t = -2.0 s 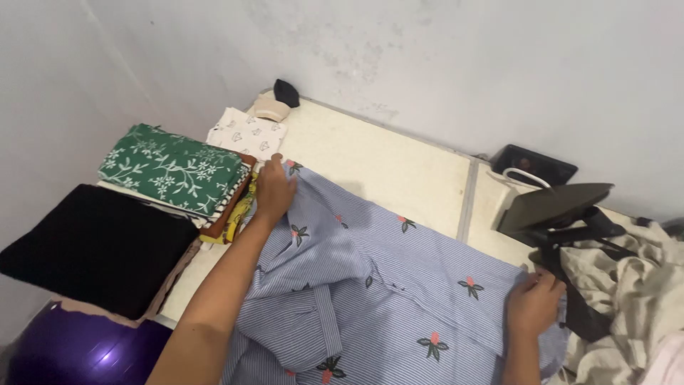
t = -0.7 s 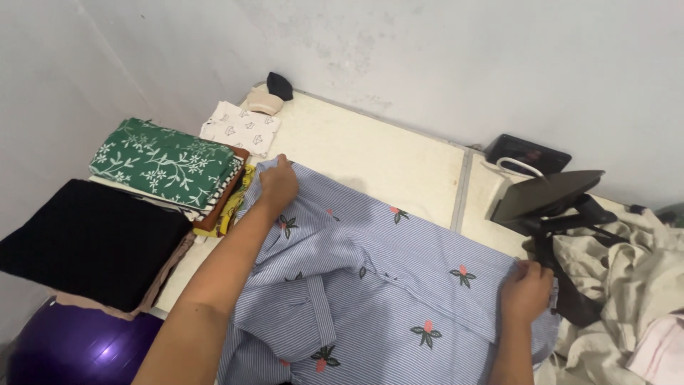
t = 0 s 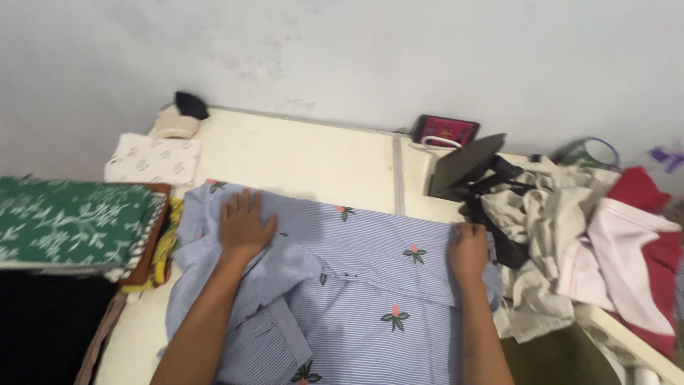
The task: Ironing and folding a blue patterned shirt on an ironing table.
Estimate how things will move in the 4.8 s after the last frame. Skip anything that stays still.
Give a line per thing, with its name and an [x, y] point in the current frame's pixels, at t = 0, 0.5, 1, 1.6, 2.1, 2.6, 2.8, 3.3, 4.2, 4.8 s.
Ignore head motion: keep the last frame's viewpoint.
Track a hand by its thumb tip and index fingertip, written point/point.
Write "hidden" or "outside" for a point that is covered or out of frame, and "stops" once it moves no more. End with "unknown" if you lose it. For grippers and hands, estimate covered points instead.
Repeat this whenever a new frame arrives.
blue striped floral shirt: [337, 294] [329, 292] [331, 294] [334, 276] stops
black clothes iron: [468, 171] [468, 171] [468, 171] [468, 171] [468, 171] [468, 171] [468, 171] [473, 165] [328, 191] [256, 205]
left hand: [273, 217]/[256, 192] [274, 216]/[257, 192] [279, 217]/[259, 191] [278, 217]/[257, 189] [273, 218]/[254, 190] [273, 216]/[253, 188] [275, 217]/[253, 188] [273, 216]/[253, 190] [245, 218]/[241, 212] [238, 222]/[224, 211]
right hand: [463, 236]/[462, 227] [492, 241]/[498, 241] [481, 229]/[488, 233] [393, 220]/[406, 208] [380, 241]/[388, 218] [480, 212]/[485, 208] [501, 186]/[518, 182] [493, 170]/[491, 165] [339, 161]/[338, 149] [254, 189]/[256, 174]

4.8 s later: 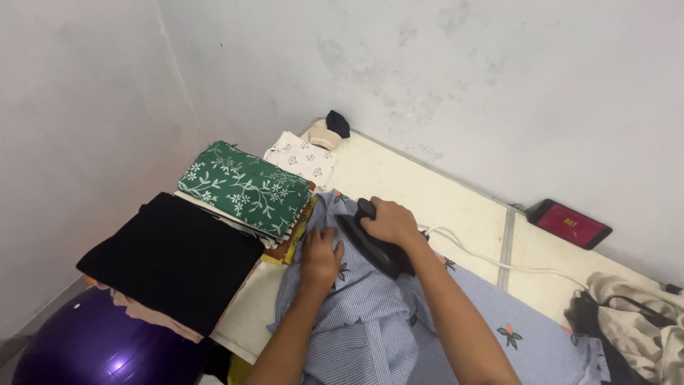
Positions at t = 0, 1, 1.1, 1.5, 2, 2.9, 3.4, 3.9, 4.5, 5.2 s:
black clothes iron: [376, 240] [377, 226] [375, 229] [374, 230] [381, 231] [430, 279] [440, 283] [465, 312] [470, 324] [470, 332]
left hand: [342, 244]/[334, 229] [334, 244]/[336, 228] [334, 244]/[335, 227] [333, 244]/[332, 227] [340, 245]/[332, 226] [373, 275]/[366, 242] [373, 283]/[369, 250] [371, 283]/[367, 251] [400, 322]/[407, 313] [388, 312]/[385, 307]
right hand: [368, 222]/[374, 209] [354, 200]/[376, 204] [353, 202]/[374, 205] [348, 207]/[370, 208] [360, 202]/[384, 207] [405, 256]/[430, 265] [414, 257]/[439, 264] [437, 278]/[461, 290] [432, 284]/[460, 299] [433, 311]/[456, 313]

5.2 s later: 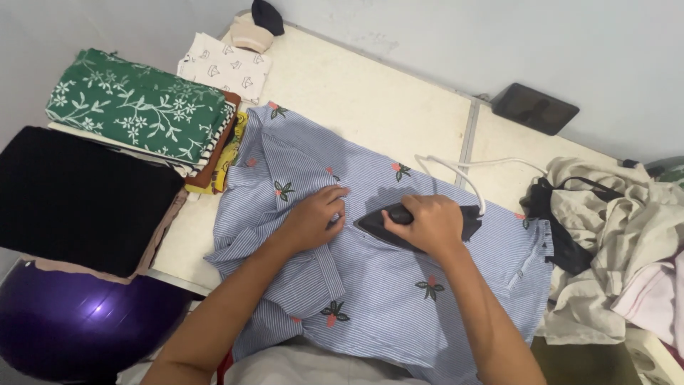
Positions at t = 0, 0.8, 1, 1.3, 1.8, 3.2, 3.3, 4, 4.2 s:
black clothes iron: [411, 226] [404, 221] [407, 224] [410, 224] [413, 224] [427, 223] [427, 223] [434, 238] [442, 240]
left hand: [343, 220]/[340, 215] [336, 223]/[349, 200] [338, 225]/[349, 196] [337, 225]/[349, 195] [338, 226]/[350, 197] [353, 239]/[367, 236] [353, 238]/[367, 235] [348, 236]/[349, 228] [350, 235]/[348, 228]
right hand: [384, 212]/[408, 210] [374, 205]/[398, 201] [375, 217]/[398, 207] [378, 220]/[398, 210] [381, 210]/[404, 209] [400, 189]/[427, 199] [400, 188]/[427, 200] [403, 219]/[429, 224] [415, 214]/[439, 227]

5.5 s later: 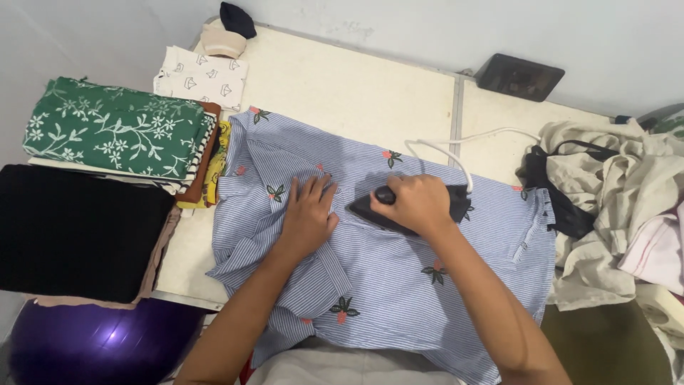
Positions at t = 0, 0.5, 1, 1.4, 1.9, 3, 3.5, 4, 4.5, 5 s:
black clothes iron: [403, 207] [403, 203] [414, 214] [447, 222] [492, 230] [449, 184] [465, 188] [505, 204] [513, 204] [508, 198]
left hand: [331, 215]/[334, 185] [332, 215]/[332, 183] [332, 214]/[331, 182] [332, 215]/[332, 183] [330, 214]/[332, 183] [375, 185]/[374, 155] [377, 192]/[371, 159] stops
right hand: [372, 191]/[397, 192] [370, 187]/[393, 187] [385, 191]/[407, 194] [418, 199]/[441, 205] [470, 200]/[492, 207] [418, 156]/[442, 164] [439, 160]/[461, 168] [486, 170]/[503, 179] [489, 178]/[508, 185] [481, 170]/[502, 177]

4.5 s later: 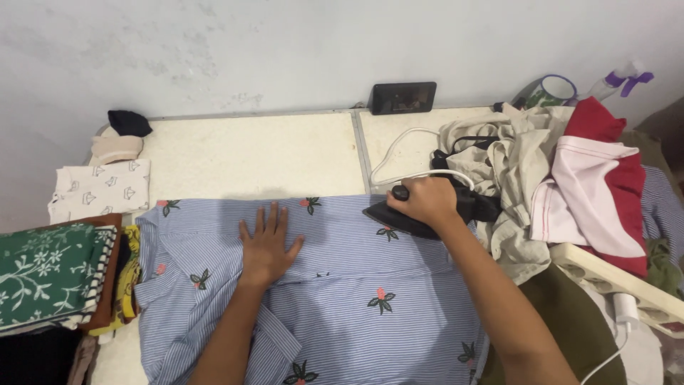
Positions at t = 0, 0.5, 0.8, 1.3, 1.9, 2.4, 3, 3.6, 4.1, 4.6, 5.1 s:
black clothes iron: [418, 210] [412, 205] [406, 206] [391, 204] [380, 210] [359, 228] [363, 215] [364, 209] stops
left hand: [301, 238]/[282, 209] [302, 239]/[283, 209] [300, 239]/[281, 208] [300, 239]/[279, 210] [284, 232]/[277, 209] [285, 233]/[277, 210] [298, 242]/[290, 213] stops
right hand: [388, 194]/[408, 193] [380, 190]/[401, 189] [371, 199]/[392, 192] [361, 183]/[382, 183] [348, 191]/[369, 194] [319, 216]/[345, 214] [325, 205]/[348, 200] [332, 185]/[353, 188] stops

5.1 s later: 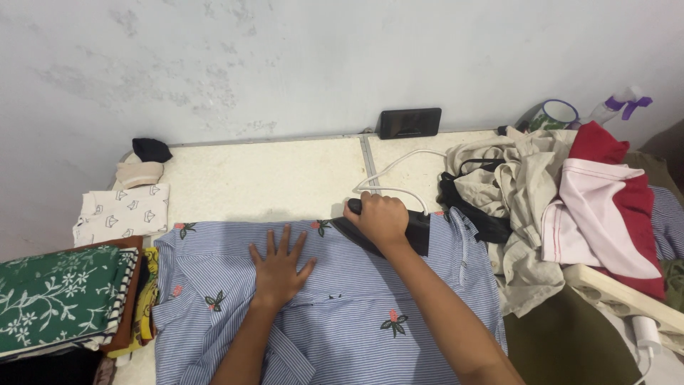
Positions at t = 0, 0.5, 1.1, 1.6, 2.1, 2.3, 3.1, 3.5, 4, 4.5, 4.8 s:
black clothes iron: [379, 228] [380, 227] [380, 227] [376, 226] [373, 230] [369, 234] [333, 253] [314, 243] [313, 238] [323, 224] [321, 219]
right hand: [347, 204]/[369, 210] [347, 204]/[369, 209] [346, 202]/[369, 209] [343, 207]/[364, 206] [339, 217]/[359, 216] [334, 230]/[353, 224] [291, 249]/[315, 242] [275, 233]/[300, 230] [273, 226]/[300, 225] [286, 203]/[311, 208] [285, 204]/[309, 203]

